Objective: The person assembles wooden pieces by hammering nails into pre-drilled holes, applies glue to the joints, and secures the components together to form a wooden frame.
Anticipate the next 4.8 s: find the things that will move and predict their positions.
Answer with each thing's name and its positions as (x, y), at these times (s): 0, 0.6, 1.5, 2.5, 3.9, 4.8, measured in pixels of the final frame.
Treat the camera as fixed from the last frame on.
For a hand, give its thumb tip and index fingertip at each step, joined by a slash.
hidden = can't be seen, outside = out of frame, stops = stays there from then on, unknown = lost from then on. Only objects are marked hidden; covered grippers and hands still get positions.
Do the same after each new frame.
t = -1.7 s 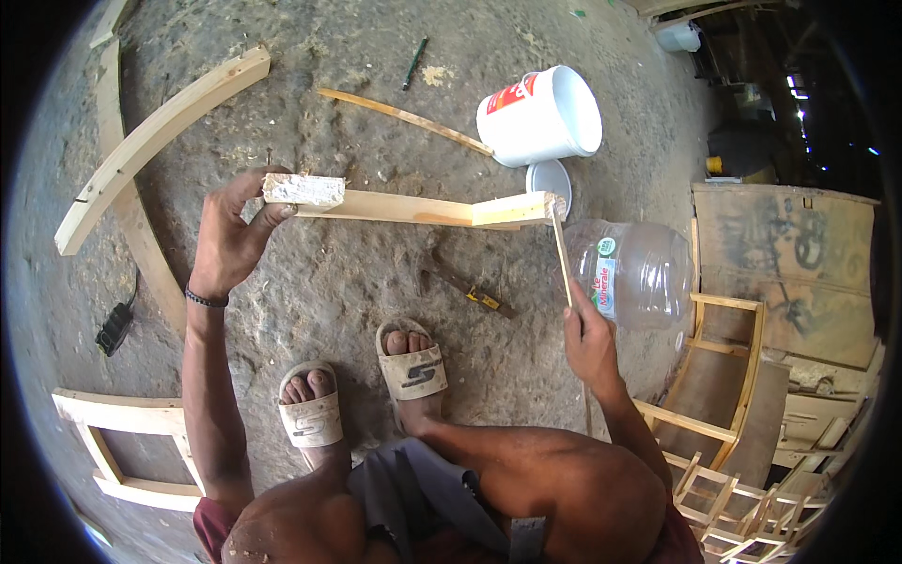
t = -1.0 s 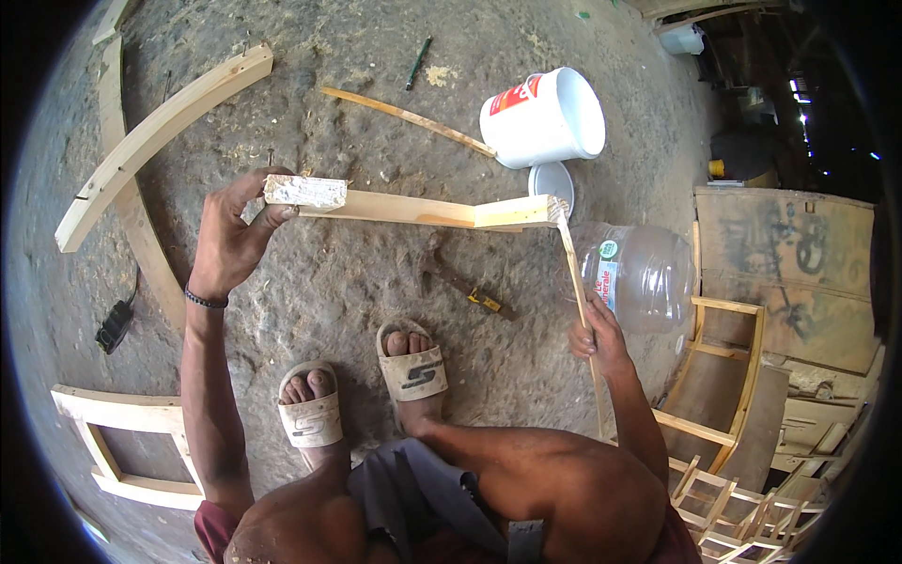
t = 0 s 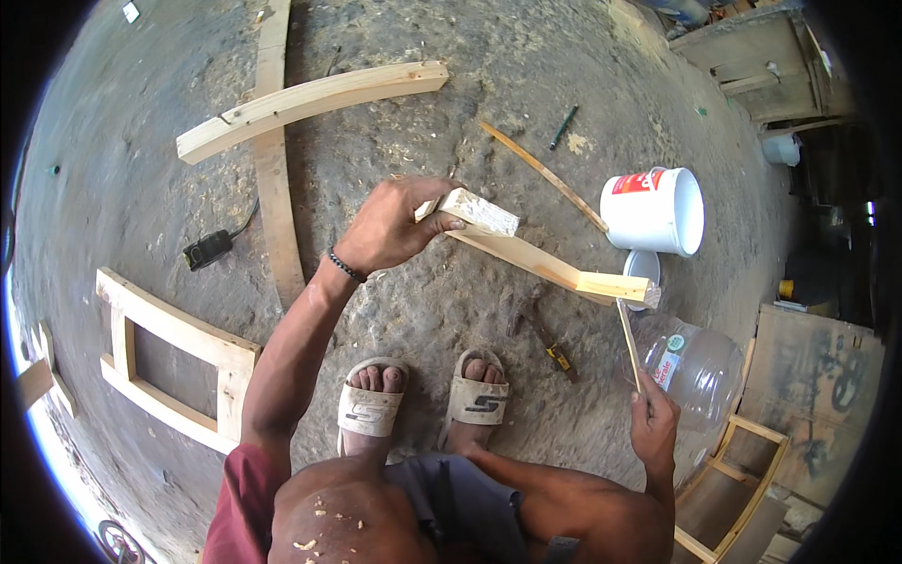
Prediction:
U-shaped wooden frame section: (524, 255) (521, 255) (525, 254) (519, 253) (511, 246) (527, 273)
thin wooden glue stick: (637, 378) (607, 240) (710, 295) (673, 360) (588, 368) (609, 314)
left hand: (456, 226)/(459, 194) (464, 222)/(462, 193) (446, 220)/(450, 191) (442, 223)/(444, 197) (456, 219)/(452, 193) (427, 272)/(437, 238)
right hand: (642, 394)/(646, 367) (638, 261)/(597, 230) (719, 323)/(712, 290) (668, 373)/(672, 348) (603, 315)/(629, 288) (594, 301)/(614, 283)

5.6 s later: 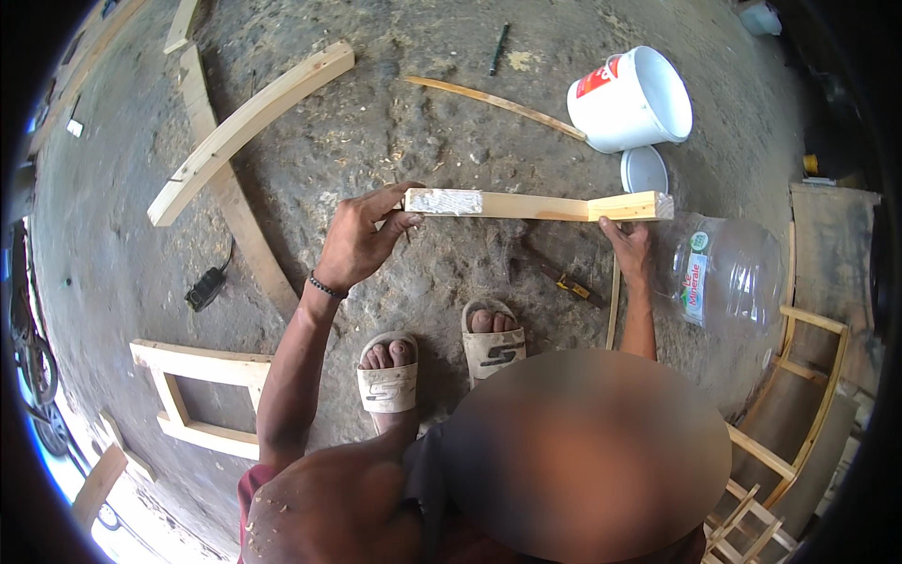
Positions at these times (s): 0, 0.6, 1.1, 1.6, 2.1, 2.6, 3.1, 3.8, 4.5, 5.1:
U-shaped wooden frame section: (524, 206) (533, 212) (531, 222) (529, 226) (520, 225) (512, 230) (504, 240) (504, 240) (504, 240) (463, 245)
curved wooden beam with nails: (240, 127) (240, 127) (240, 127) (240, 127) (240, 127) (240, 127) (240, 127) (242, 116) (476, 15) (582, 186)
left hand: (420, 217)/(420, 190) (415, 225)/(415, 198) (412, 211)/(410, 192) (409, 217)/(406, 191) (399, 212)/(395, 192) (347, 203)/(351, 187) (354, 236)/(351, 219) (244, 129)/(229, 113) (431, 240)/(407, 93) (417, 233)/(409, 170)
right hand: (602, 221)/(612, 207) (596, 239)/(618, 224) (590, 260)/(605, 248) (585, 264)/(602, 254) (584, 260)/(602, 249) (593, 265)/(613, 245) (586, 297)/(607, 282) (496, 311)/(503, 294) (417, 25)/outside (624, 258)/(611, 183)

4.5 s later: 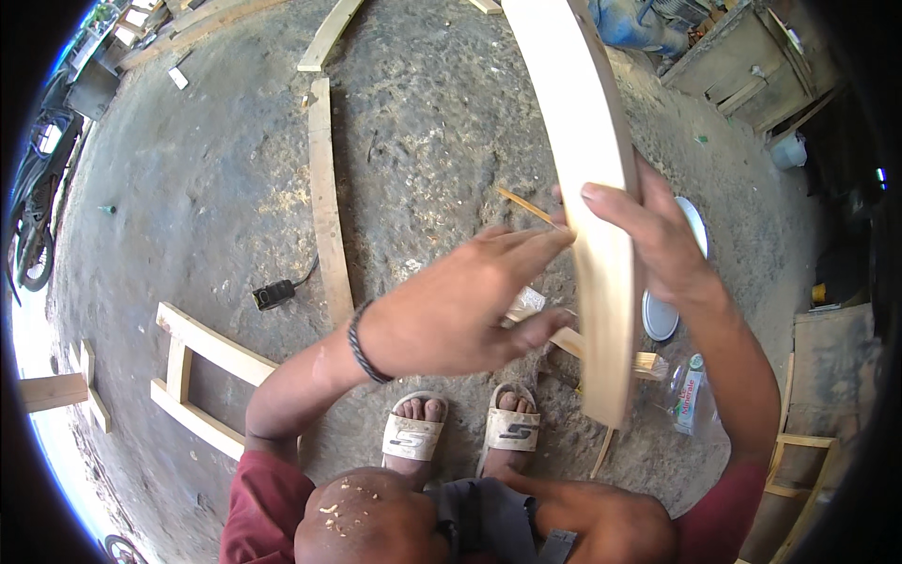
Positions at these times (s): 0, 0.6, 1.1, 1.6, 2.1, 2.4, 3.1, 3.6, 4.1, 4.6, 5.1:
U-shaped wooden frame section: (567, 340) (531, 326) (537, 331) stops
curved wooden beam with nails: (599, 190) (619, 299) (603, 305) (599, 308) (595, 309) (594, 309) stops
left hand: (550, 303)/(559, 223) (497, 311)/(502, 265) (510, 300)/(509, 272) (512, 302)/(513, 270) (514, 301)/(513, 271) (513, 301)/(512, 275) (513, 300)/(513, 274) (514, 301)/(514, 275) (516, 299)/(513, 275) (514, 300)/(509, 278) (509, 302)/(505, 278)
right hand: (586, 197)/(572, 158) (638, 349)/(636, 299) (618, 346)/(619, 300) (608, 346)/(609, 303) (604, 350)/(607, 306) (603, 350)/(605, 307) (601, 351)/(604, 309) (602, 350)/(604, 309) (604, 348)/(607, 313) stops

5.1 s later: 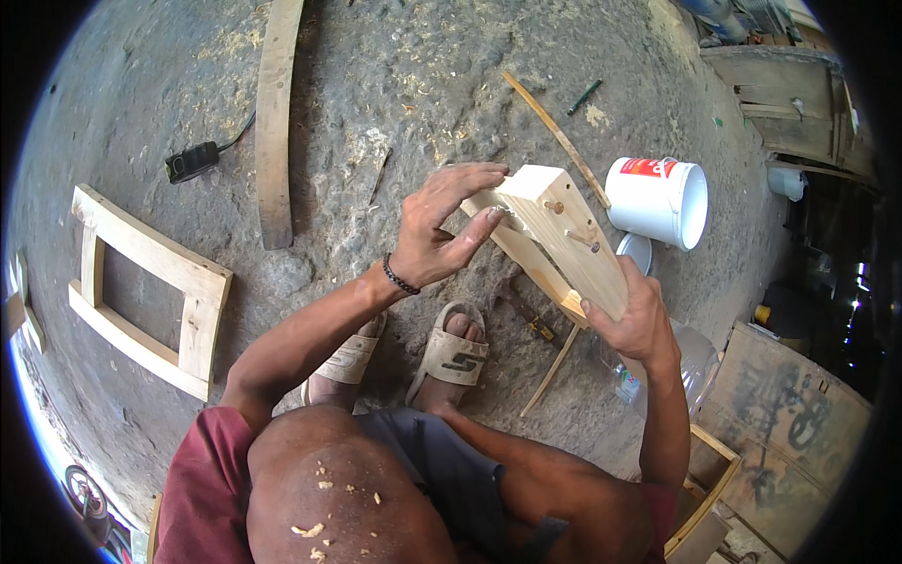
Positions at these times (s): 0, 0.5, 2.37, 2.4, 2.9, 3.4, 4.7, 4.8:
U-shaped wooden frame section: (533, 262) (531, 260) (510, 242) (506, 240) (508, 246) stops
left hand: (499, 212)/(503, 180) (491, 204)/(500, 185) (482, 233)/(509, 155) (471, 223)/(497, 160) (441, 194)/(466, 175) (437, 196)/(470, 168) (442, 193)/(477, 157) (440, 195)/(473, 155)

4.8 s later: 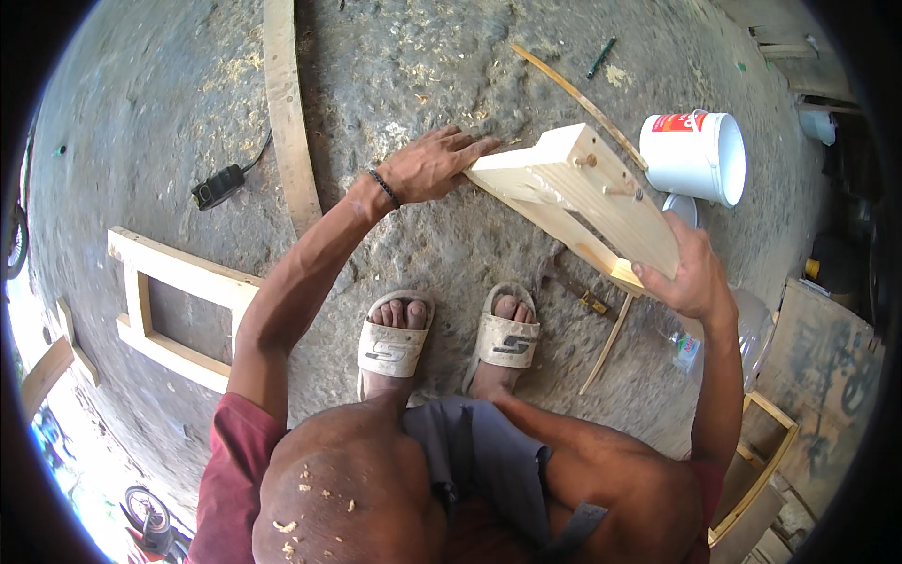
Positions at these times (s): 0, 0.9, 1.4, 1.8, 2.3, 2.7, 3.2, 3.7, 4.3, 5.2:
U-shaped wooden frame section: (552, 223) (536, 220) (543, 222) (545, 221) (547, 206) (524, 184) (524, 182) (537, 183) (579, 201) (609, 225)
curved wooden beam with nails: (626, 211) (606, 291) (596, 313) (593, 308) (620, 281) (629, 241) (631, 233) (632, 219) (627, 199) (630, 204)
left hand: (469, 178)/(495, 133) (447, 203)/(461, 159) (445, 210)/(459, 156) (446, 200)/(463, 160) (461, 177)/(480, 139) (462, 167)/(488, 115) (465, 167)/(487, 109) (474, 158)/(476, 76) (562, 193)/(587, 119) (590, 202)/(627, 113)
right hand: (640, 269)/(650, 228) (625, 324)/(631, 268) (622, 343)/(630, 276) (620, 340)/(629, 275) (640, 316)/(646, 259) (648, 288)/(652, 238) (646, 282)/(653, 236) (643, 271)/(653, 234) (644, 262)/(657, 232) (640, 262)/(655, 230)

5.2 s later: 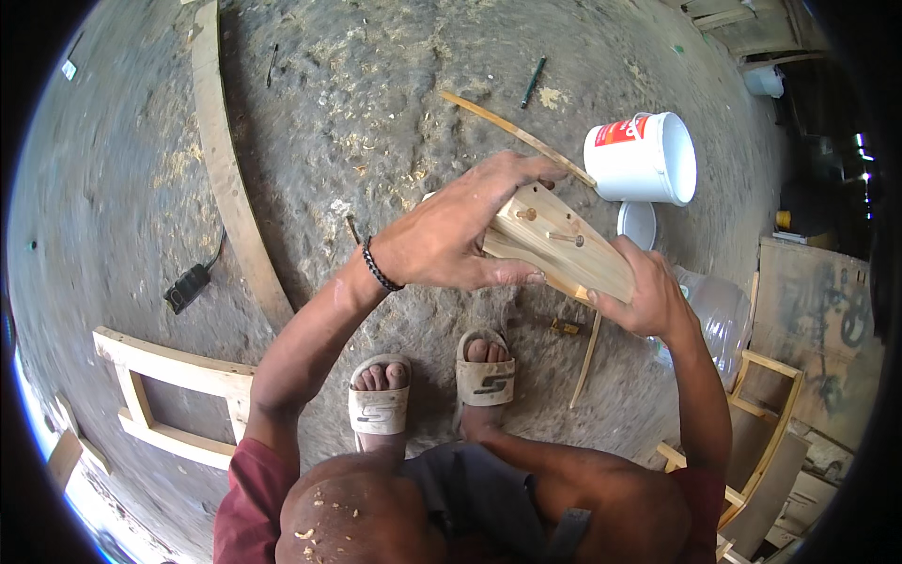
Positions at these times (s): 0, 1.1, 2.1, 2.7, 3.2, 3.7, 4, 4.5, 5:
curved wooden beam with nails: (575, 248) (598, 270) (615, 281) (615, 273) (590, 254) (596, 259) (595, 256) (589, 248) (581, 250)
claw hammer with yellow and black handle: (561, 326) (561, 326) (592, 274) (604, 263) (626, 260) (706, 236) (616, 250) (705, 251) (659, 241)
left hand: (531, 262)/(557, 166) (539, 232)/(529, 172) (540, 230)/(527, 178) (541, 229)/(524, 180) (540, 228)/(522, 179) (541, 230)/(520, 182) (540, 240)/(524, 177) (517, 246)/(504, 161) (515, 251)/(505, 166)
right hand: (595, 295)/(607, 259) (544, 334)/(554, 312) (595, 338)/(589, 316) (609, 331)/(602, 321) (624, 329)/(618, 311) (682, 333)/(662, 315) (614, 314)/(607, 315) (641, 280)/(662, 275) (604, 297)/(636, 271)

